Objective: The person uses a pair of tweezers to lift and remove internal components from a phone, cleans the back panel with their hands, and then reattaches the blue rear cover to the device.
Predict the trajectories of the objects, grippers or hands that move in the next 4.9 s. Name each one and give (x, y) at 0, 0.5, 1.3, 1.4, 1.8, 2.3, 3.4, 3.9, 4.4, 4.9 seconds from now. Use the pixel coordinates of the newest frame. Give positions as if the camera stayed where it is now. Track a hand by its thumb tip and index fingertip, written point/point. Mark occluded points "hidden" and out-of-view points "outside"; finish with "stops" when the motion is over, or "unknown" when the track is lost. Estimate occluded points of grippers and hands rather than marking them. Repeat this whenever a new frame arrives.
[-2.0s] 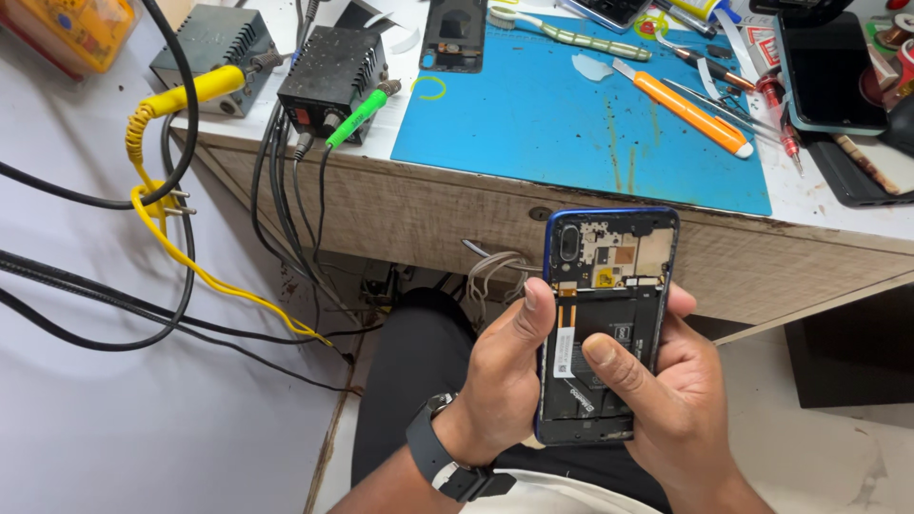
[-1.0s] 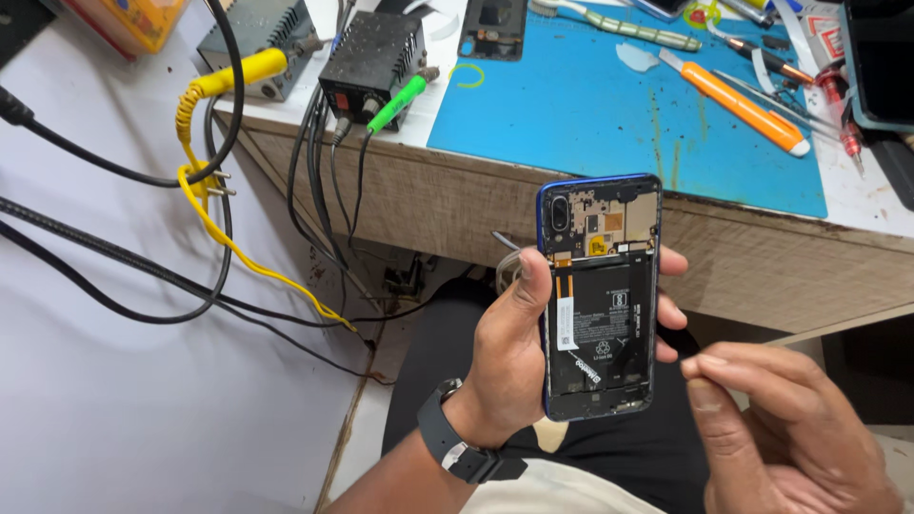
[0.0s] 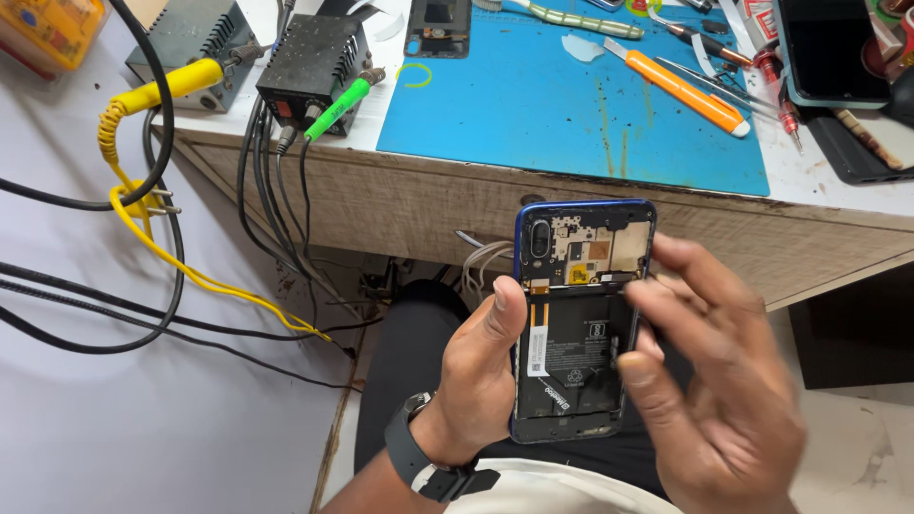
blue smartphone with open back: (578, 321) (601, 335) (595, 345) (594, 347) (590, 348) (579, 299) (592, 37) (582, 54) (587, 50) (591, 50)
left hand: (493, 280)/(597, 284) (519, 301)/(645, 307) (513, 314)/(639, 320) (517, 315)/(638, 323) (524, 305)/(638, 317) (548, 253)/(595, 254) outside/(570, 9) outside/(558, 40) outside/(568, 37) (555, 7)/(569, 19)
right hand: (610, 356)/(626, 289) (678, 327)/(674, 257) (652, 328)/(629, 291) (652, 329)/(628, 290) (639, 320)/(622, 282) (602, 276)/(585, 240) (601, 10)/outside (603, 15)/(601, 3) (594, 26)/outside (606, 21)/outside

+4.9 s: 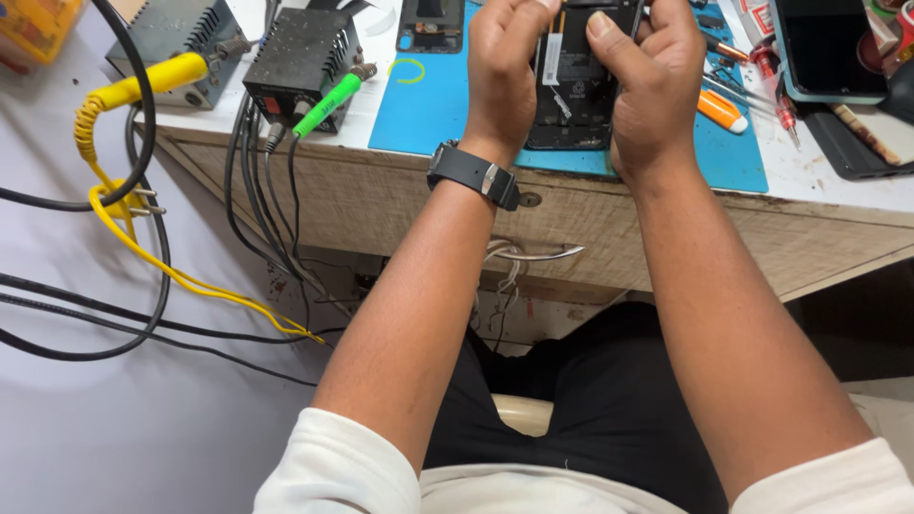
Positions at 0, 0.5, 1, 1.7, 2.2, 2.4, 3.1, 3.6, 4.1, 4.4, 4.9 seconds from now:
blue smartphone with open back: (583, 49) (582, 41) (598, 33) (594, 33) (596, 32) (601, 32) (587, 35) (553, 5) outside outside outside
left hand: (547, 5)/(561, 18) (561, 1)/outside (570, 6)/(580, 3) (570, 1)/outside outside/(585, 1) (576, 4)/outside (572, 14)/outside outside (590, 40)/outside (586, 40)/outside (572, 19)/outside
right hand: (597, 19)/outside (594, 34)/(603, 0) (632, 1)/outside outside/(616, 38) (639, 4)/(629, 24) (643, 9)/(633, 30) (616, 21)/outside (568, 40)/(571, 7) (625, 14)/outside (619, 9)/outside (603, 18)/outside

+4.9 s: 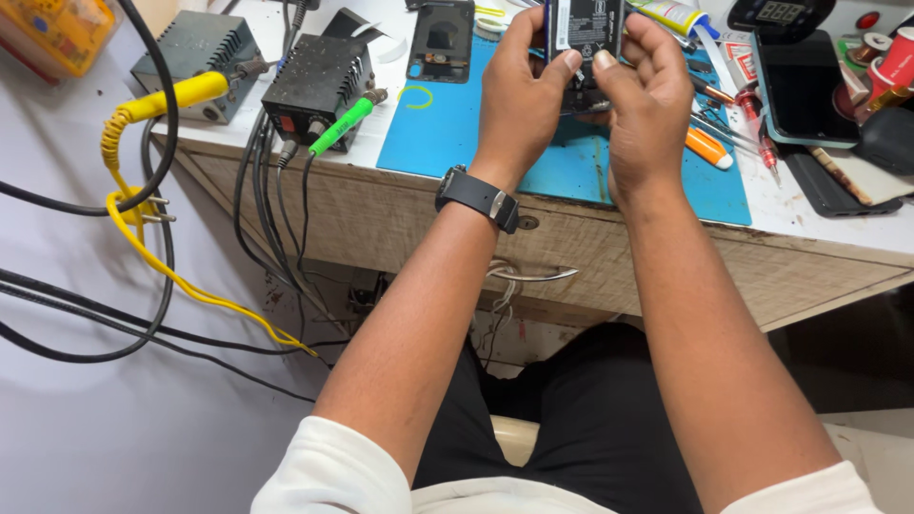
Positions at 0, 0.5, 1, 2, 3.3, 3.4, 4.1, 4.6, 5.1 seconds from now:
blue smartphone with open back: (586, 26) (588, 22) (589, 18) (645, 17) (594, 27) (595, 24) (594, 28) (593, 29) (597, 23)
left hand: (578, 56)/(562, 18) (578, 57)/(564, 17) (580, 54)/(565, 13) (608, 91)/(625, 11) (583, 39)/(578, 11) stops
right hand: (608, 57)/(625, 18) (614, 57)/(626, 19) (612, 50)/(624, 13) (654, 29)/(617, 14) (594, 76)/(594, 3) (596, 75)/(596, 1) (592, 76)/(593, 8) (591, 76)/(592, 9) (597, 70)/(589, 10)

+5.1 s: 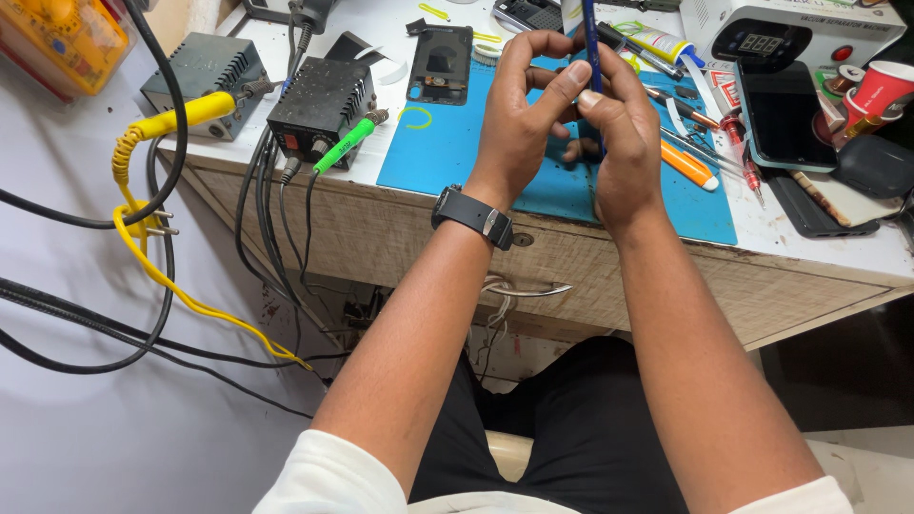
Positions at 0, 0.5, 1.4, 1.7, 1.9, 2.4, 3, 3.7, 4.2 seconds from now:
blue smartphone with open back: (590, 57) (613, 71) (567, 56) (531, 62) (515, 61) (521, 66) (531, 68) (536, 70) (552, 70)
metal tweezers: (693, 147) (693, 147) (693, 147) (693, 147) (693, 147) (693, 147) (687, 59) (618, 106) (657, 74)
left hand: (579, 75)/(569, 49) (592, 93)/(587, 60) (565, 65)/(553, 48) (505, 51)/(536, 56) (490, 47)/(536, 58) (491, 42)/(540, 57) (502, 46)/(546, 65) (506, 48)/(546, 65) (518, 49)/(544, 68)
right hand: (590, 101)/(582, 45) (649, 78)/(618, 73) (588, 85)/(572, 72) (553, 104)/(539, 77) (622, 79)/(616, 65) (712, 166)/(686, 139) (633, 57)/(647, 60) (570, 83)/(589, 81) (608, 65)/(617, 67)

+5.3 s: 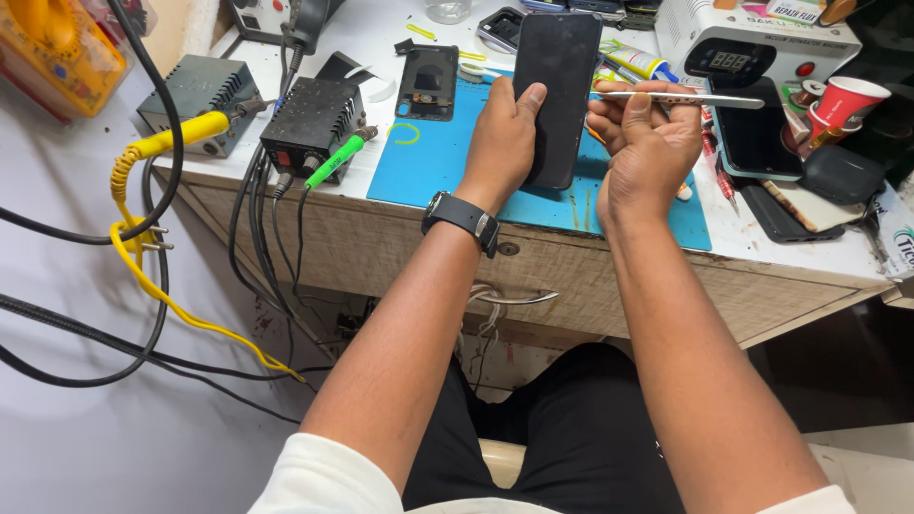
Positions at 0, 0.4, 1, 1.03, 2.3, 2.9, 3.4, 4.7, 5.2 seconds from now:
metal tweezers: (676, 99) (682, 102) (678, 100) (678, 100) (677, 101) (678, 102) (678, 102) (695, 107) (691, 94)
right hand: (640, 86)/(645, 86) (650, 89)/(651, 86) (644, 90)/(646, 84) (643, 90)/(646, 85) (641, 89)/(640, 90) (642, 91)/(640, 91) (641, 89)/(639, 89) (664, 91)/(658, 86) (664, 90)/(649, 91)

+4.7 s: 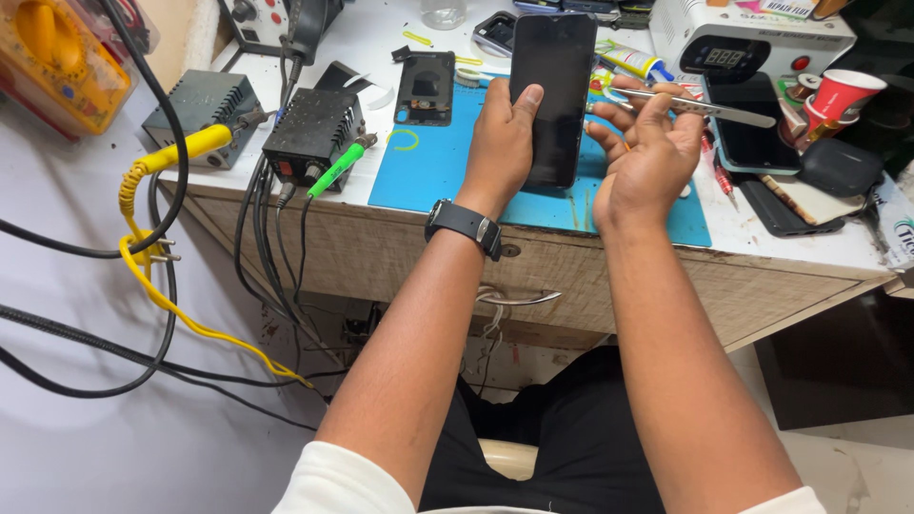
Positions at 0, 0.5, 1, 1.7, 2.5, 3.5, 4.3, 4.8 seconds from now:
metal tweezers: (691, 106) (688, 93) (686, 88) (618, 71) (598, 86) stops
right hand: (661, 91)/(655, 86) (661, 90)/(647, 91) (659, 90)/(644, 94) (614, 97)/(615, 78) (603, 115)/(610, 85) stops

